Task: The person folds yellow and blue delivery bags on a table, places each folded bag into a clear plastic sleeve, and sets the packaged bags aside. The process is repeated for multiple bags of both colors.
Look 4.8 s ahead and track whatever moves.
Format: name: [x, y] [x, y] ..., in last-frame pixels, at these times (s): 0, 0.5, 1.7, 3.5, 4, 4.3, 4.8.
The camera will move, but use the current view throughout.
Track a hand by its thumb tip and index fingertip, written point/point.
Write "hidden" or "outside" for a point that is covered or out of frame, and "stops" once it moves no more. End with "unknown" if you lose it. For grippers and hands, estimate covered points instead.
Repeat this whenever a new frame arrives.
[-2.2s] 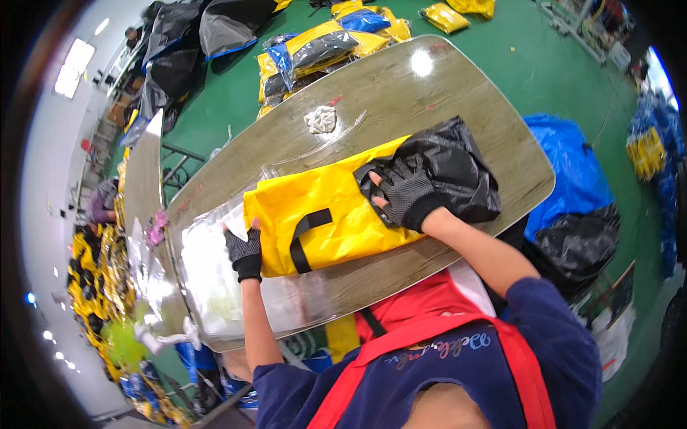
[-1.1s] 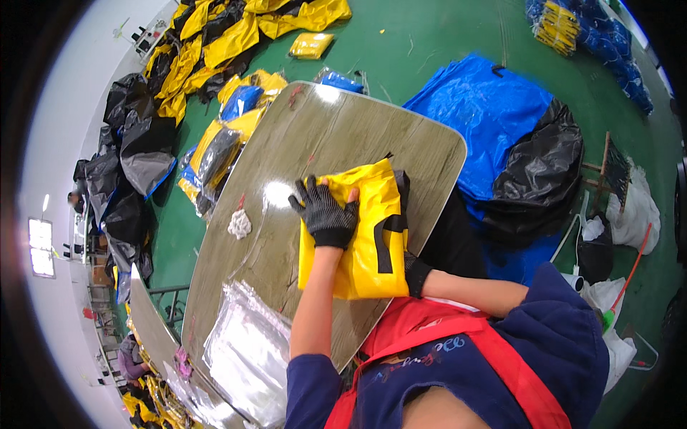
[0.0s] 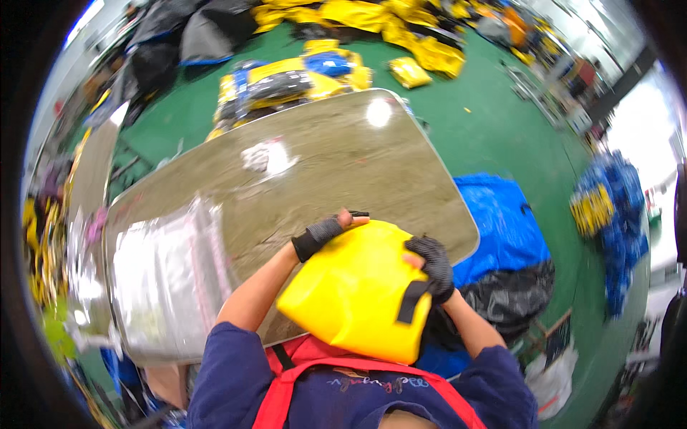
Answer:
yellow and black delivery bag: [360, 287] [360, 211] [356, 272] [288, 320] [295, 315] stops
clear plastic sleeve: [172, 279] [172, 279] [236, 258] [210, 248] [252, 230] [254, 234] [276, 235]
left hand: [343, 215]/[365, 220] [283, 156]/[273, 158] [260, 277]/[253, 257] [249, 299]/[254, 279] [253, 299]/[247, 278] [248, 299]/[236, 274] [245, 287]/[243, 271]
right hand: [408, 269]/[406, 247] [394, 234]/[396, 209] [401, 271]/[392, 250] [293, 224]/[306, 231] [321, 256]/[321, 253] [327, 265]/[331, 262] [333, 271]/[329, 262]

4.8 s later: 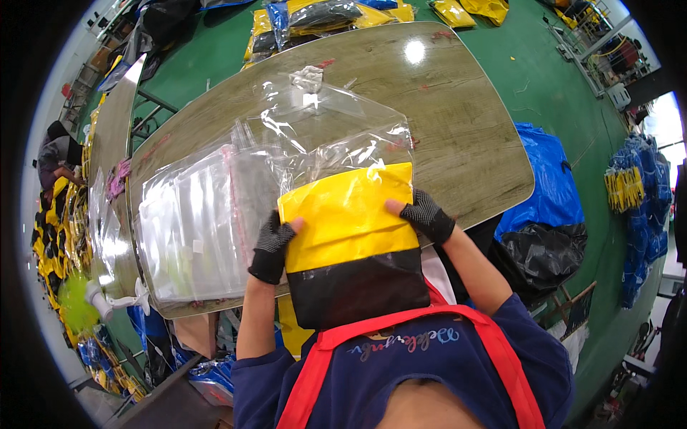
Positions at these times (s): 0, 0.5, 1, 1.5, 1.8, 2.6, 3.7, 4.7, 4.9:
yellow and black delivery bag: [351, 247] [375, 257] [385, 236] [383, 251] [384, 238] [400, 255] [399, 216] [406, 166] [439, 121]
clear plastic sleeve: [338, 156] [378, 163] [382, 160] [382, 189] [390, 176] [390, 191] [384, 199] [381, 155] [418, 81]
left hand: [293, 219]/[288, 202] [341, 298]/[334, 266] [318, 221]/[320, 216] [349, 286]/[342, 260] [311, 226]/[307, 203] [348, 244]/[343, 236] [355, 268]/[349, 241] [487, 241]/[502, 209] [358, 159]/[336, 140]
right hand: [394, 199]/[387, 191] [430, 308]/[430, 246] [443, 215]/[441, 208] [425, 295]/[427, 275] [448, 262]/[461, 256] [454, 224]/[441, 206] [463, 291]/[471, 228] [462, 194]/[458, 176] [497, 184]/[493, 164]

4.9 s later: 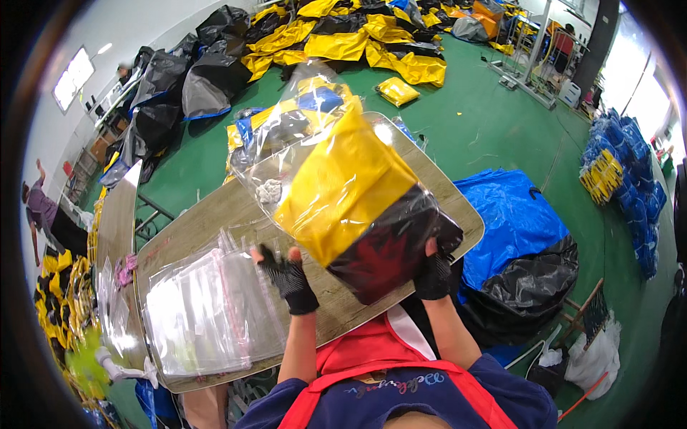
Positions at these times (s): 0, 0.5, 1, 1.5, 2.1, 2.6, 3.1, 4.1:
yellow and black delivery bag: [363, 204] [381, 228] [355, 215] [353, 270] [357, 290] [359, 286] [352, 285] [364, 295]
clear plastic sleeve: [338, 177] [355, 223] [354, 217] [344, 245] [350, 269] [355, 268] [346, 262] [364, 291]
thin adhesive backing strip: hidden hidden hidden hidden [334, 198] [464, 82] [404, 142] hidden
left hand: [301, 249]/[287, 237] [369, 280]/[361, 238] [272, 230]/[279, 200] [190, 220]/[236, 223] [291, 206]/[303, 208] [279, 211]/[295, 210] [274, 223]/[284, 220] [313, 249]/[319, 233]
right hand: [425, 239]/[422, 223] [396, 244]/[410, 213] [424, 191]/[416, 187] [462, 145]/[441, 176] [301, 205]/[304, 203] [447, 88]/[447, 93] [375, 167]/[377, 182] [358, 258]/[351, 241]

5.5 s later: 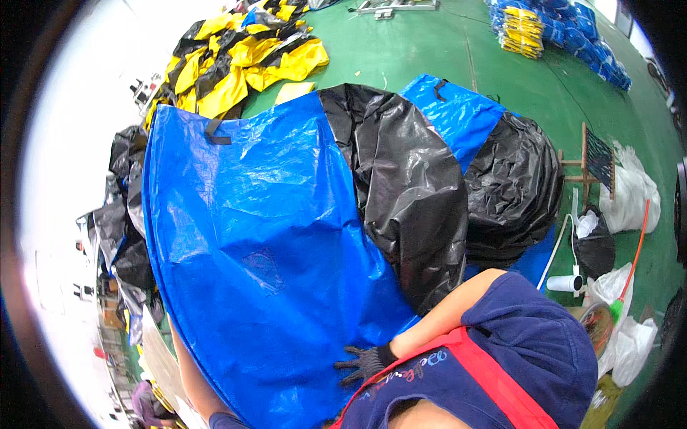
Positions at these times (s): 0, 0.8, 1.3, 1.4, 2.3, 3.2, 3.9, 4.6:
blue and black delivery bag: [306, 236] [307, 264] [290, 267] [290, 281] [309, 319] [320, 294] [333, 266] [327, 289]
left hand: [173, 266]/[214, 262] [243, 345]/[236, 346] [362, 231]/[343, 199] [339, 229]/[322, 202] [289, 411]/[273, 413] [318, 370]/[291, 359] [356, 289]/[336, 264] [307, 374]/[303, 359]
right hand: [373, 387]/[364, 387] [389, 183]/[400, 172] [271, 166]/[260, 148] [320, 215]/[297, 202] [370, 210]/[349, 179] [347, 227]/[328, 194] [398, 290]/[377, 273] [347, 228]/[348, 222]

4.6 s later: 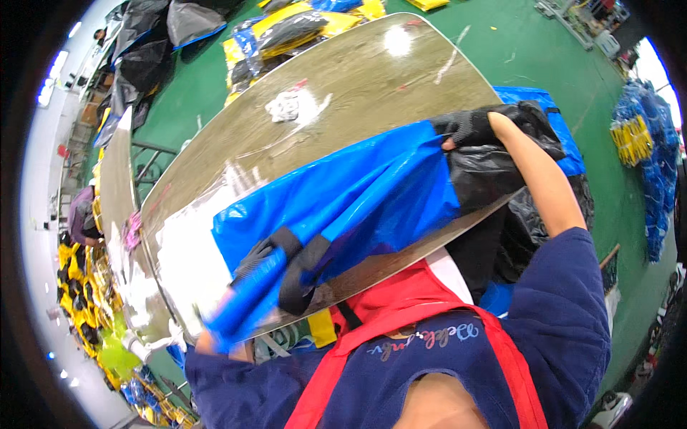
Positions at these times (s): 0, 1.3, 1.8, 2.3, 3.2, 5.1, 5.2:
blue and black delivery bag: [381, 198] [381, 188] [327, 209] [317, 231] [312, 231] [375, 200] [384, 200]
left hand: [276, 271]/[280, 250] [437, 171]/[409, 132] [411, 170]/[401, 136] [233, 253]/[195, 249] [259, 252]/[233, 241] [342, 158]/[350, 142] [346, 158]/[354, 142]
right hand: [439, 151]/[435, 144] [488, 139]/[491, 117] [408, 195]/[398, 168] [356, 232]/[332, 216] [324, 264]/[305, 222] [416, 244]/[395, 201] [431, 252]/[411, 205]

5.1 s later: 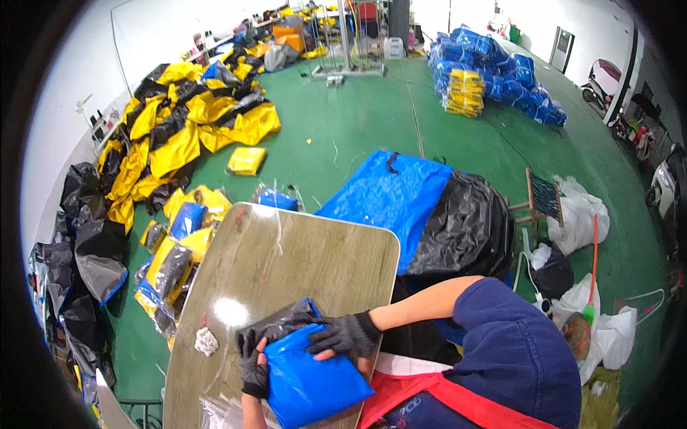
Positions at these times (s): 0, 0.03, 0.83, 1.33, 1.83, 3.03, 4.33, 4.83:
blue and black delivery bag: [309, 365] [315, 360] [321, 337] [312, 367] outside [338, 416] [345, 398] [269, 367]
clear plastic sleeve: outside outside outside outside outside [254, 396] [305, 405] [245, 391]
left hand: [267, 352]/[265, 336] [269, 350]/[267, 334] [213, 334]/[203, 338] outside/[274, 427] outside outside outside/[337, 414] [351, 369]/[347, 362]
right hand: [363, 369]/[318, 358] [379, 365]/[328, 353] [346, 323]/[337, 308] [313, 339]/[304, 328] [329, 414]/[312, 400] [334, 367]/[344, 363] [397, 387]/[365, 365] [335, 353]/[319, 325]

